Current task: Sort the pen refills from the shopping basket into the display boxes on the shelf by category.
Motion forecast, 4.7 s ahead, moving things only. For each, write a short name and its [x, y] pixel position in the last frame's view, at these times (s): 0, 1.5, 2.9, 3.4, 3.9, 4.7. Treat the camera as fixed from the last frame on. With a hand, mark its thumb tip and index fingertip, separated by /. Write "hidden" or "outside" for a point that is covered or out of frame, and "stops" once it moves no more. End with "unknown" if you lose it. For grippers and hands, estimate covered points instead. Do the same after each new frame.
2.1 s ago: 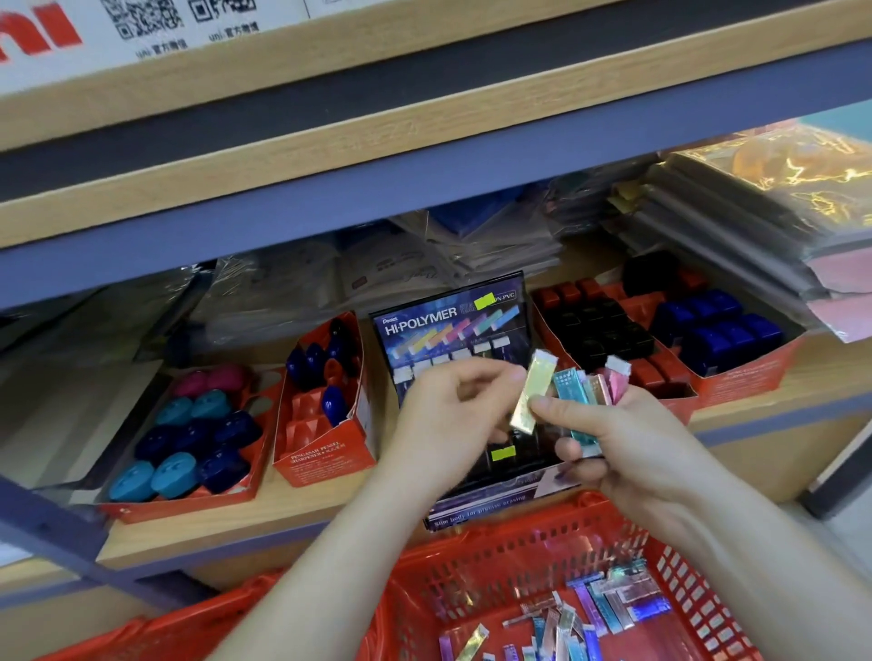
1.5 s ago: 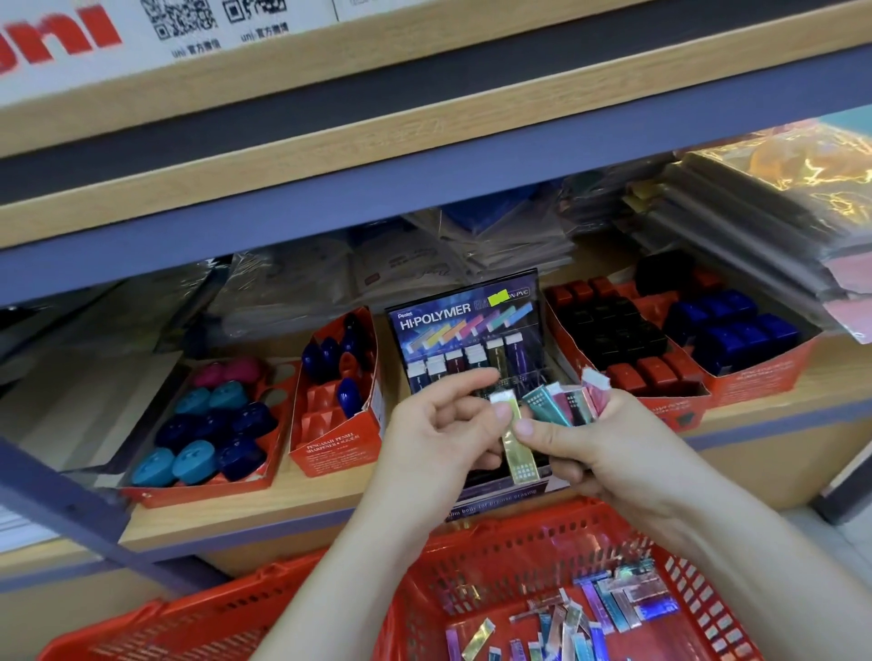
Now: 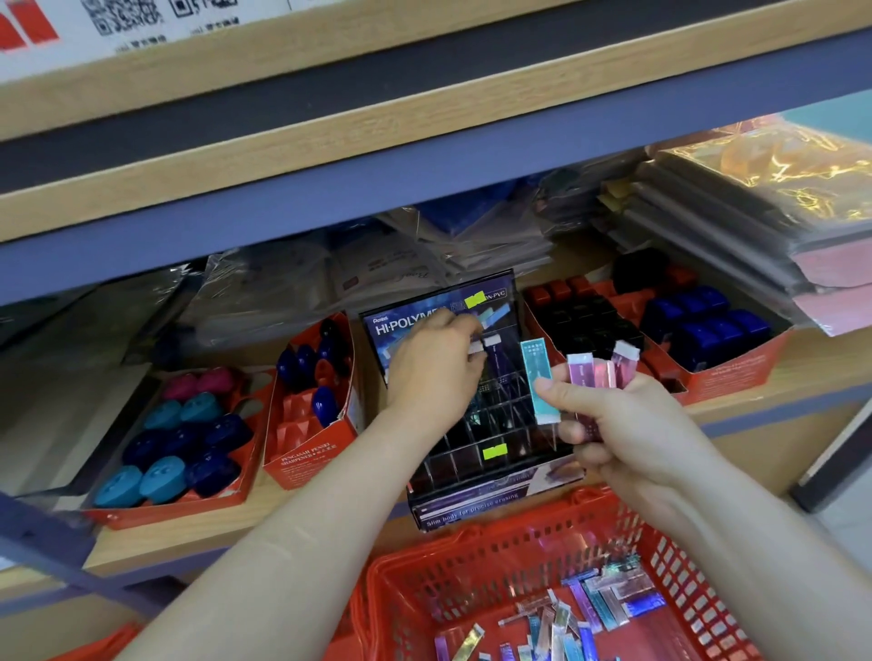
teal refill case: [540, 380] [459, 371] stops
pink refill case: [582, 379] [550, 376] [421, 364] hidden hidden hidden
pink refill case: [624, 365] [608, 364] [557, 376] [549, 374] [499, 390] [434, 359]
rose gold refill case: [604, 375] [578, 377] [557, 409] [547, 421] [536, 438] [560, 388]
left hand: [481, 345]/[479, 323] [458, 353]/[462, 338] [409, 349]/[418, 345] [437, 356]/[435, 347] [492, 362]/[497, 363] [433, 341]/[429, 334]
right hand: [531, 385]/[546, 382] [543, 383]/[526, 379] [536, 359]/[506, 373] [538, 344]/[488, 362] [491, 382]/[488, 424] [547, 376]/[534, 359]

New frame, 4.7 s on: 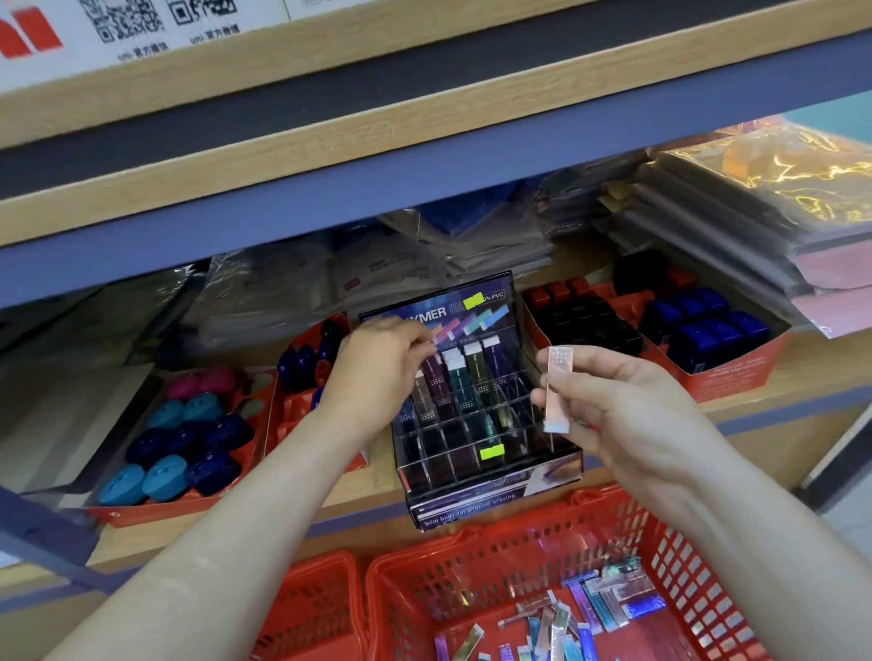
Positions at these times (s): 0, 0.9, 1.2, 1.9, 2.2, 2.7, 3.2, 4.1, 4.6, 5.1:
pink refill case: [432, 360] [435, 376] [436, 382] [436, 382] [436, 382] [436, 382] hidden hidden hidden hidden
rose gold refill case: [557, 388] [488, 391] [398, 360] [422, 390] [418, 381] [417, 380] hidden hidden hidden hidden
teal refill case: hidden hidden hidden hidden hidden hidden hidden hidden outside [517, 607]
left hand: [432, 342]/[428, 334] [470, 385]/[466, 368] [382, 361]/[381, 341] [425, 380]/[415, 363] [404, 352]/[406, 351] outside outside/[491, 647] outside [543, 632]/[540, 616] [496, 552]/[476, 497]
right hand: [544, 376]/[530, 359] [507, 395]/[510, 380] [522, 413]/[510, 394] [507, 472]/[488, 408] [513, 494]/[499, 423] [627, 602]/[609, 579] outside [586, 636]/[578, 633] [533, 631]/[523, 643] [483, 588]/[465, 560]

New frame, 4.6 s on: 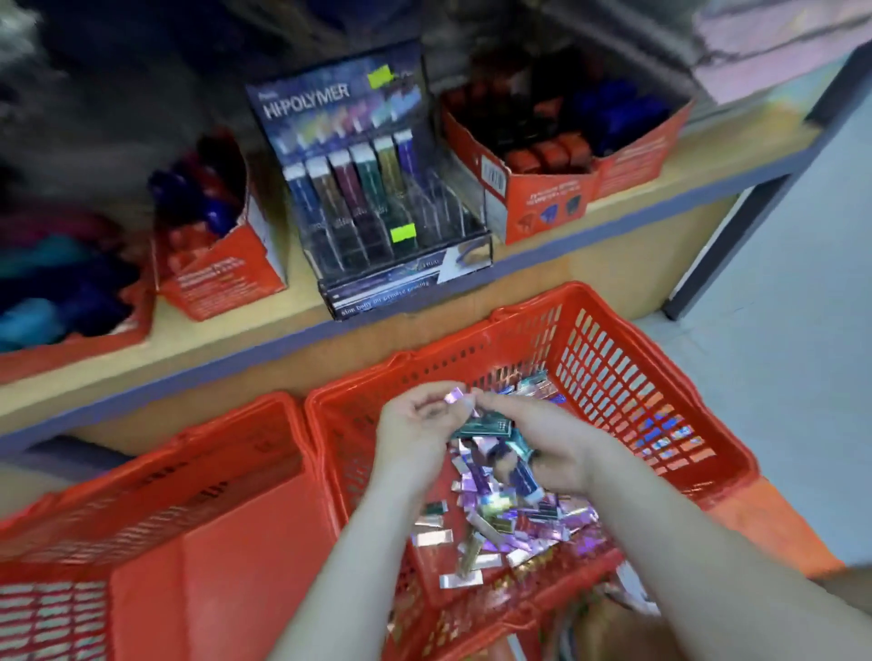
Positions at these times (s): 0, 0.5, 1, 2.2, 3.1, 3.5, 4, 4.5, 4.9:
teal refill case: [484, 427] [450, 343] [383, 191] [371, 166] [371, 166] [371, 166] [371, 166] [371, 166] hidden
blue refill case: [522, 477] [554, 367] [506, 252] [479, 181] [355, 151] [267, 153] [270, 159] [306, 195] hidden
rose gold refill case: hidden hidden hidden hidden [427, 174] [433, 170] [407, 180] [429, 176] [424, 148]
pink refill case: hidden [421, 291] [429, 161] [485, 91] [442, 163] [443, 139] [420, 175] [441, 157] [442, 152]
teal refill case: hidden hidden hidden [515, 151] [480, 220] hidden hidden hidden [464, 209]
purple refill case: hidden hidden hidden hidden hidden [467, 157] [442, 184] [467, 170] [482, 201]
left hand: [472, 401]/[469, 390] [427, 290]/[403, 244] [344, 168]/[337, 156] [501, 196]/[473, 167] [370, 185]/[370, 189] [254, 160]/[249, 154] [262, 144]/[275, 134] [305, 177]/[302, 164] [341, 118]/[355, 132]
right hand: [464, 403]/[456, 414] [417, 325]/[398, 316] [420, 189]/[403, 160] [476, 77]/[472, 90] [411, 165]/[401, 189] [423, 153]/[416, 165] [408, 184]/[413, 187] [423, 171]/[421, 183] [414, 150]/[399, 159]

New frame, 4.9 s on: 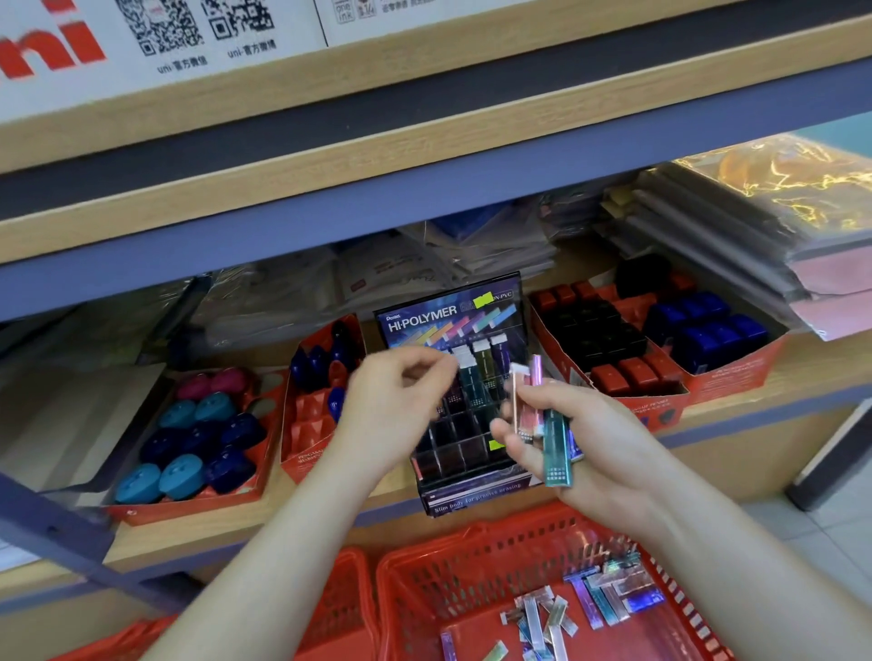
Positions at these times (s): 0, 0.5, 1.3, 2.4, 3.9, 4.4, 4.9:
rose gold refill case: [522, 399] [439, 378] [431, 392] [433, 394] hidden hidden hidden
pink refill case: [537, 393] [536, 405] [533, 401] [434, 358] hidden hidden hidden
teal refill case: [556, 448] [569, 460] [578, 458] [581, 391] [521, 387] [472, 367] [473, 373]
purple refill case: [574, 443] hidden hidden [608, 395] [571, 391] stops
left hand: [451, 355]/[461, 364] [414, 369]/[415, 352] [429, 383]/[429, 365] [417, 341]/[417, 331] [511, 364]/[515, 356] [462, 344]/[467, 329] [469, 336]/[477, 326]
right hand: [511, 390]/[497, 393] [523, 399]/[501, 401] [523, 394]/[514, 397] [566, 370]/[545, 358] [515, 399]/[510, 398] [566, 374]/[543, 369] [571, 369]/[555, 375]

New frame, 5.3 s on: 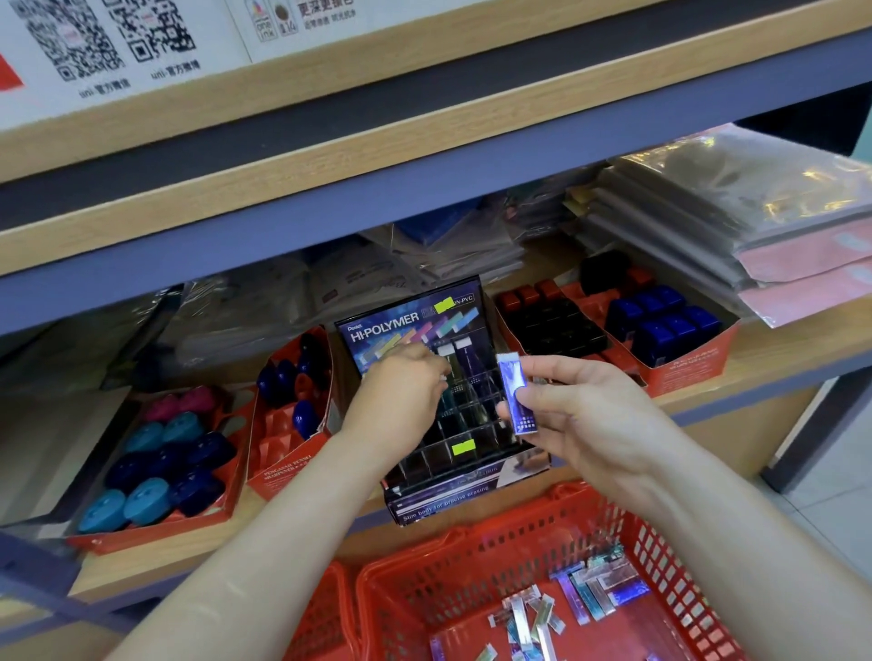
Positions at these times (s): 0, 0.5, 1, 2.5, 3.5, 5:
purple refill case: [516, 394] [474, 400] [465, 344] [473, 379] hidden hidden
left hand: [444, 376]/[446, 365] [454, 381]/[454, 370] [460, 329]/[463, 326] [473, 555]/[502, 555] outside [396, 531]/[415, 519]
right hand: [515, 395]/[498, 371] [491, 396]/[486, 393] [533, 413]/[506, 389] [645, 523]/[627, 526] outside [404, 561]/[420, 565]

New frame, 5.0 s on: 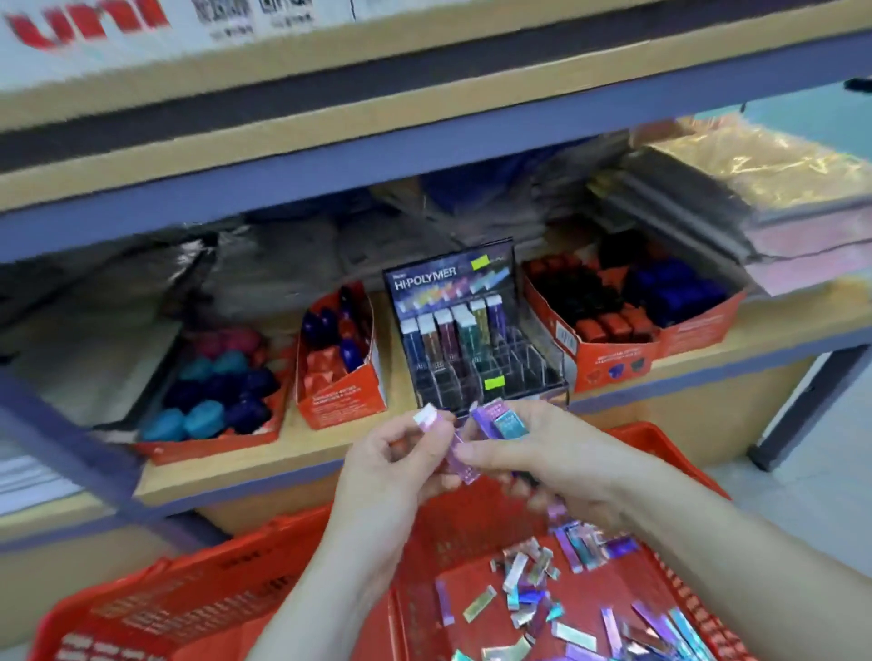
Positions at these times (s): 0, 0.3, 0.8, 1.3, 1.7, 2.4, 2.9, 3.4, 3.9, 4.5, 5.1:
pink refill case: [450, 447] [455, 361] [444, 319] [451, 336] hidden hidden hidden hidden hidden hidden hidden
purple refill case: [484, 421] [496, 353] [553, 320] [540, 330] [520, 329] [491, 294] [499, 308] hidden hidden hidden hidden
teal refill case: [511, 427] [519, 359] [579, 359] [576, 359] [566, 345] [586, 324] [595, 302] [584, 308] [499, 321] [472, 322] [475, 345]
bunch of pink refill cases: [499, 413] [506, 344] [568, 359] [566, 362] [554, 356] [575, 359] [612, 345] [607, 337] [592, 346] [588, 341] [565, 343]
left hand: [450, 425]/[462, 421] [431, 344]/[440, 335] [439, 299]/[439, 293] [454, 314]/[450, 316] [495, 311]/[500, 311] [475, 283]/[483, 278] [489, 286]/[496, 290] [524, 277]/[528, 288] [475, 328]/[476, 315] [458, 299]/[460, 291] [467, 339]/[465, 326]
right hand: [453, 452]/[468, 454] [459, 382]/[485, 383] [540, 320]/[528, 322] [538, 327]/[528, 333] [509, 334]/[507, 333] [554, 325]/[545, 307] [581, 303]/[573, 312] [562, 315]/[567, 312] [563, 327]/[549, 314] [561, 319]/[554, 321] [561, 324]/[555, 311]

